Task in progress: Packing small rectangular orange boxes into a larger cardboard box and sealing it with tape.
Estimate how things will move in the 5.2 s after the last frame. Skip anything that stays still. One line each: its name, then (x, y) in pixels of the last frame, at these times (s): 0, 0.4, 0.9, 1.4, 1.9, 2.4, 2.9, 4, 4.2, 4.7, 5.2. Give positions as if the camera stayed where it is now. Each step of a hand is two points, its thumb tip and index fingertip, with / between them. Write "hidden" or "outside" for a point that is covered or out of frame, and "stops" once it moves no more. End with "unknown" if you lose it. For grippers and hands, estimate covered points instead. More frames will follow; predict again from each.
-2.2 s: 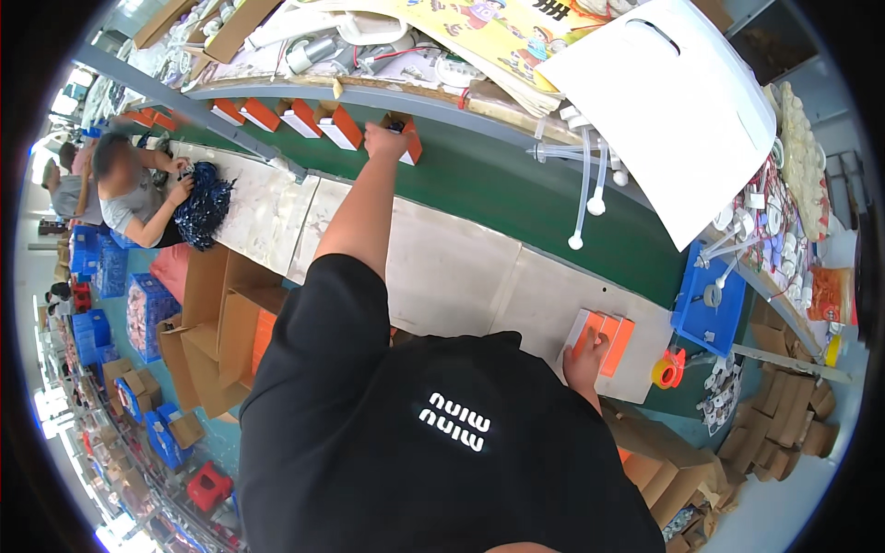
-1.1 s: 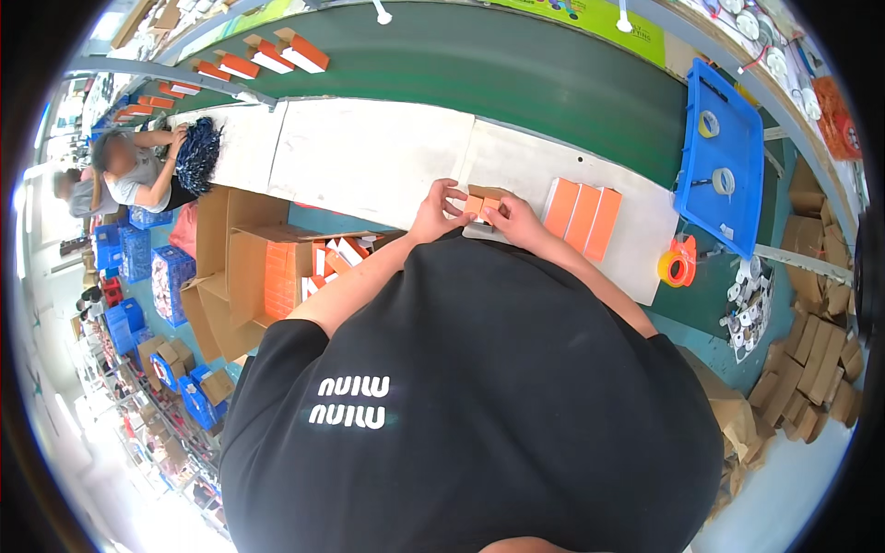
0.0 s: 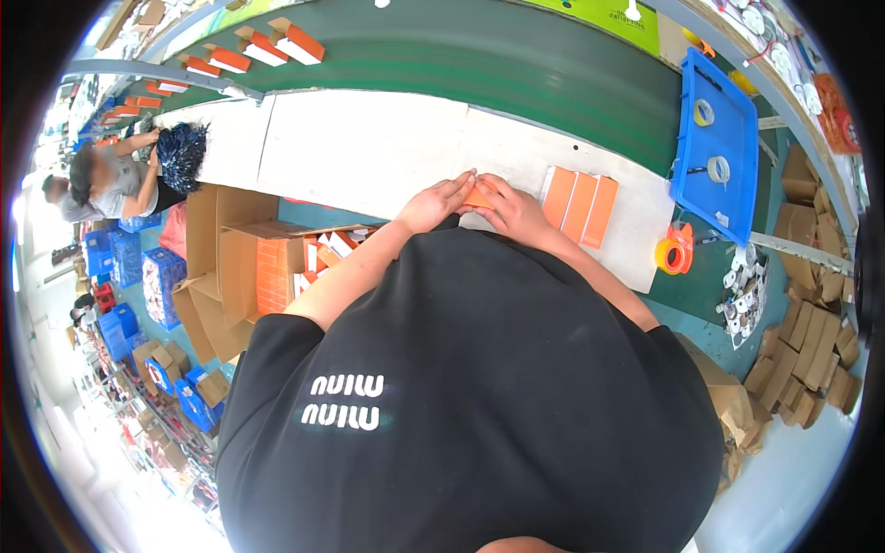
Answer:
small orange box: (477, 196) (475, 196) (468, 195) (471, 192) (530, 194) (532, 178) stops
small orange box: (299, 43) (299, 43) (299, 43) (299, 43) (299, 43) (316, 36) (390, 86) (426, 179) (425, 174) stops
left hand: (463, 209)/(477, 177) (460, 210)/(473, 180) (476, 200)/(473, 181) (473, 195)/(473, 187) (398, 132)/(400, 125) (329, 36)/(300, 39) (409, 107)/(397, 79) (423, 200)/(417, 154) (419, 194)/(414, 152) (420, 188)/(416, 151) (418, 181)/(411, 162)
right hand: (481, 212)/(480, 184) (479, 215)/(476, 184) (484, 214)/(477, 182) (479, 213)/(473, 179) (529, 171)/(557, 154) (518, 220)/(545, 195) (480, 175)/(499, 139) (436, 197)/(424, 165) (434, 192)/(421, 163) (433, 195)/(422, 160) (432, 187)/(426, 156)

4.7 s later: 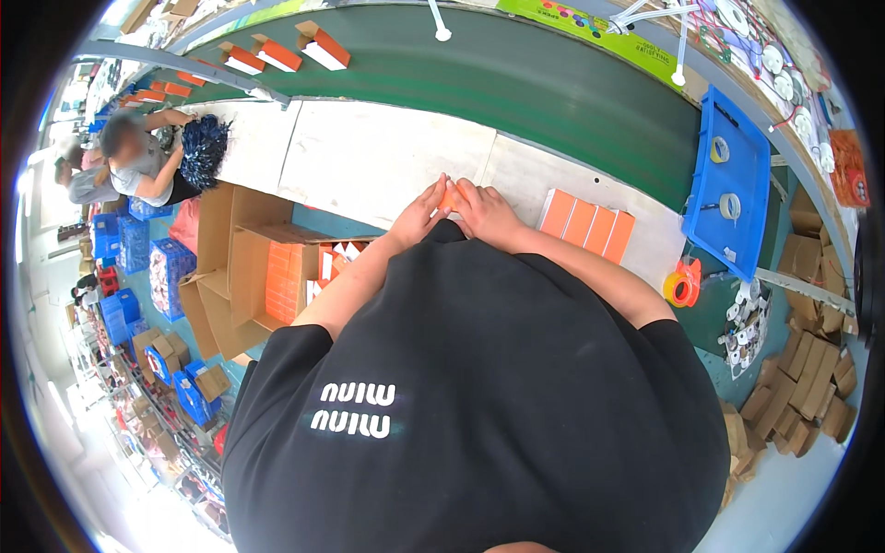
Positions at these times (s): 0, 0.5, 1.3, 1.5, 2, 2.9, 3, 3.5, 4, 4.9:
small orange box: (451, 199) (455, 193) (528, 209) (525, 213) (531, 201) stops
small orange box: (325, 50) (325, 50) (325, 50) (334, 39) (380, 61) (421, 188) (416, 194) (425, 189) (425, 188) (433, 180)
left hand: (447, 212)/(446, 175) (445, 204)/(438, 184) (370, 103)/(355, 92) (348, 49)/(314, 50) (388, 64)/(373, 55) (425, 197)/(413, 165) (419, 204)/(415, 169) (430, 205)/(425, 165) (435, 200)/(424, 163) (401, 188)/(406, 174)
right hand: (460, 220)/(452, 186) (460, 213)/(456, 182) (530, 220)/(549, 201) (523, 250)/(538, 235) (523, 256)/(536, 241) (433, 191)/(420, 177) (433, 193)/(414, 181) (450, 202)/(430, 178) (453, 200)/(429, 182) (449, 180)/(456, 152)

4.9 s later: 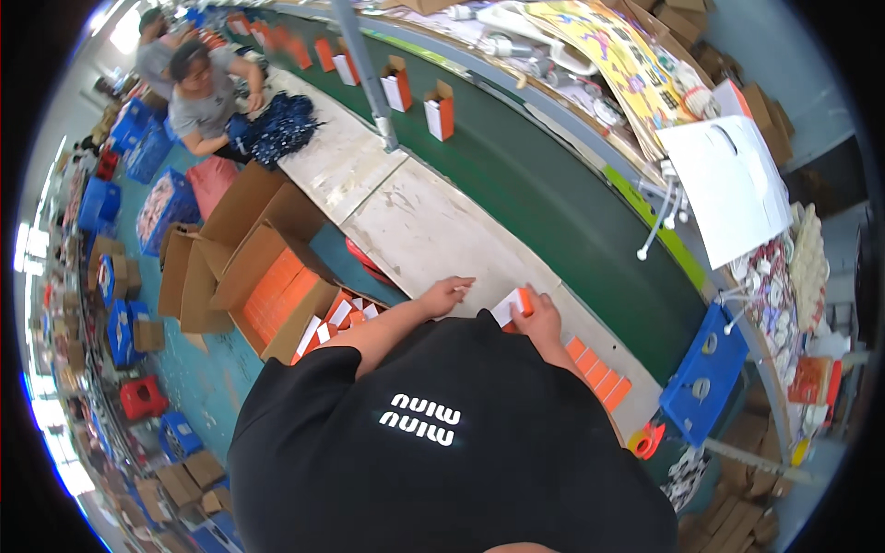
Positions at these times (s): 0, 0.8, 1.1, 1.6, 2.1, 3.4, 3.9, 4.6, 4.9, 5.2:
small orange box: (513, 307) (558, 339) stops
small orange box: (440, 113) (451, 96) (459, 108) (504, 264) (493, 302) (495, 297) (491, 291) (531, 314) (555, 327) (549, 339)
small orange box: (397, 88) (397, 88) (397, 88) (397, 88) (397, 88) (397, 88) (397, 88) (397, 88) (397, 88) (419, 76)
left hand: (467, 291)/(475, 280) (465, 119)/(442, 97) (472, 133)/(465, 117) (511, 284)/(509, 262) (488, 296)/(493, 283) (493, 306)/(510, 288) (489, 301)/(490, 271) (455, 248)/(465, 252) (436, 194)/(439, 195) (442, 104)/(420, 89)
right hand: (515, 308)/(530, 287) (531, 392)/(561, 384) (541, 398)/(563, 392) (521, 288)/(522, 279) (501, 297)/(505, 290) (508, 316)/(509, 290) (497, 315)/(502, 286) (537, 309)/(546, 298) (548, 325)/(576, 321) (544, 364)/(572, 355)

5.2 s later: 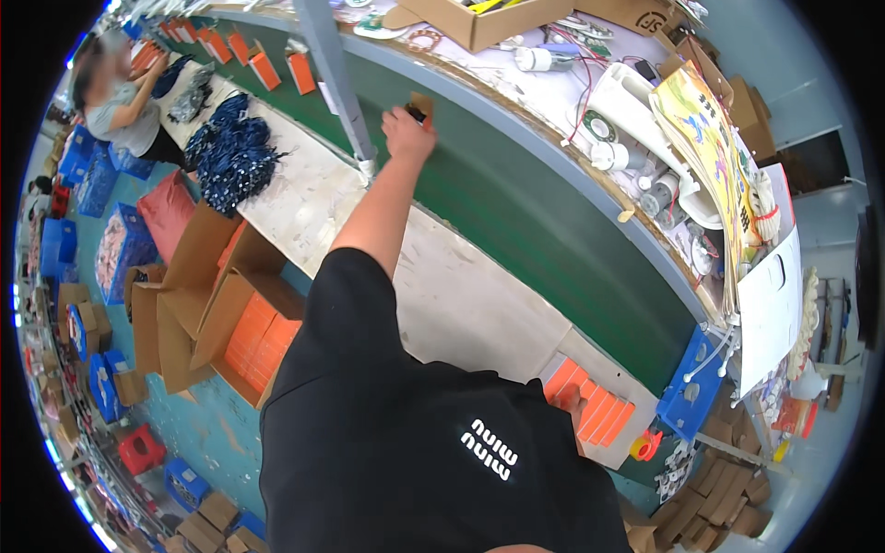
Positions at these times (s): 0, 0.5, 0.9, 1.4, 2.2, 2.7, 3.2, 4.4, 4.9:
small orange box: (419, 115) (497, 200) (566, 376) (567, 398) (544, 381) (533, 373) (548, 376) hidden hidden
row of small orange boxes: (593, 404) (593, 404) (593, 404) (593, 404) (593, 404) (593, 404) (593, 404) (600, 424) (612, 431)
left hand: (431, 129)/(402, 111) (480, 198)/(468, 177) (523, 365)/(522, 342) (511, 368)/(527, 341) (511, 370)/(534, 343) (509, 371)/(525, 342) (515, 356)/(521, 328) (525, 373)/(506, 362) (542, 387)/(526, 376)
right hand: (556, 399)/(581, 386) (562, 400)/(571, 387) (519, 350)/(528, 328) (522, 370)/(529, 349) (519, 374)/(531, 348) (519, 373)/(529, 352) (513, 365)/(530, 340) (601, 411)/(610, 407) (606, 423)/(608, 417)

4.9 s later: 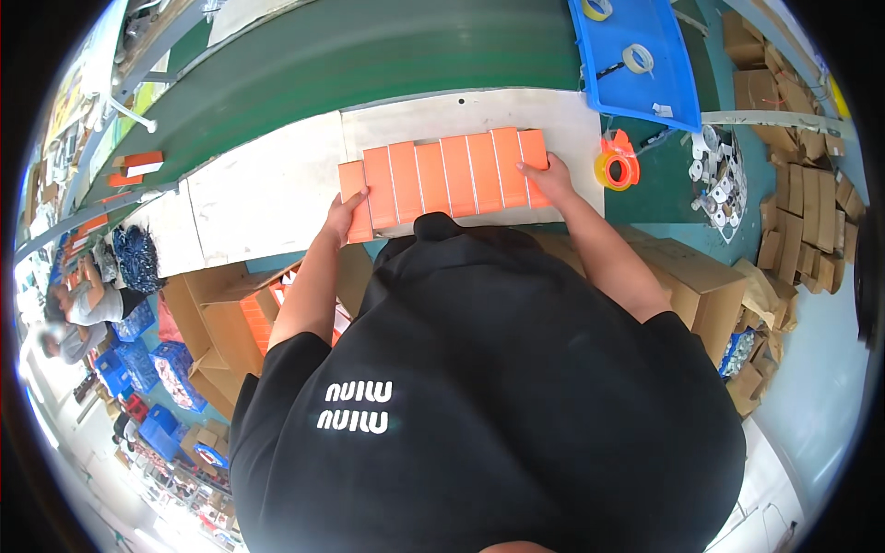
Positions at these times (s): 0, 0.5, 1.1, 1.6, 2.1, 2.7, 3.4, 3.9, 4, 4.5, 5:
row of small orange boxes: (445, 177) (458, 180) (488, 157) (464, 177) (468, 191) (596, 335) (566, 352) (549, 331) stops
left hand: (365, 189)/(361, 190) (377, 188)/(375, 186) (392, 138)/(384, 133) (388, 167)/(384, 165) (383, 177)/(383, 168) (554, 216)/(574, 191) (575, 296)/(565, 283) (553, 278)/(536, 265) (551, 274)/(537, 257) (549, 270)/(553, 242) (549, 261)/(561, 241)
right hand: (518, 165)/(528, 157) (536, 166)/(545, 154) (563, 169)/(565, 159) (543, 183)/(543, 177) (567, 211)/(568, 191) (616, 433)/(628, 412) (549, 390)/(542, 379) (537, 369)/(528, 360) (534, 366)/(525, 357) (531, 359)/(527, 360) (531, 354)/(526, 365)

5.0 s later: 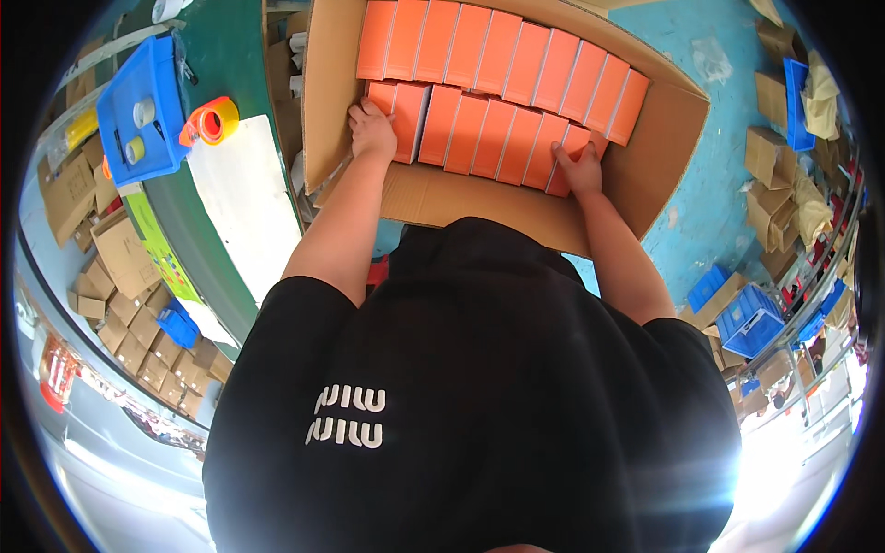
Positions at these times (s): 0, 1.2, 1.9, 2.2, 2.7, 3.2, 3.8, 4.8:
row of small orange boxes: (478, 135) (472, 134) (470, 133) (470, 136) (465, 136) (472, 135) (474, 135) (464, 124)
left hand: (393, 112)/(363, 99) (398, 75)/(360, 65) (387, 85)/(356, 64) (392, 76)/(364, 68) (377, 80)/(351, 76) (380, 97)/(362, 80) (379, 89)/(353, 67) (319, 247)/(323, 242)
right hand: (551, 146)/(581, 148) (533, 146)/(574, 143) (536, 151)/(568, 145) (541, 152)/(563, 145) (539, 150)/(562, 143) (536, 154)/(560, 150) (535, 153)/(565, 146) (540, 153)/(537, 152)

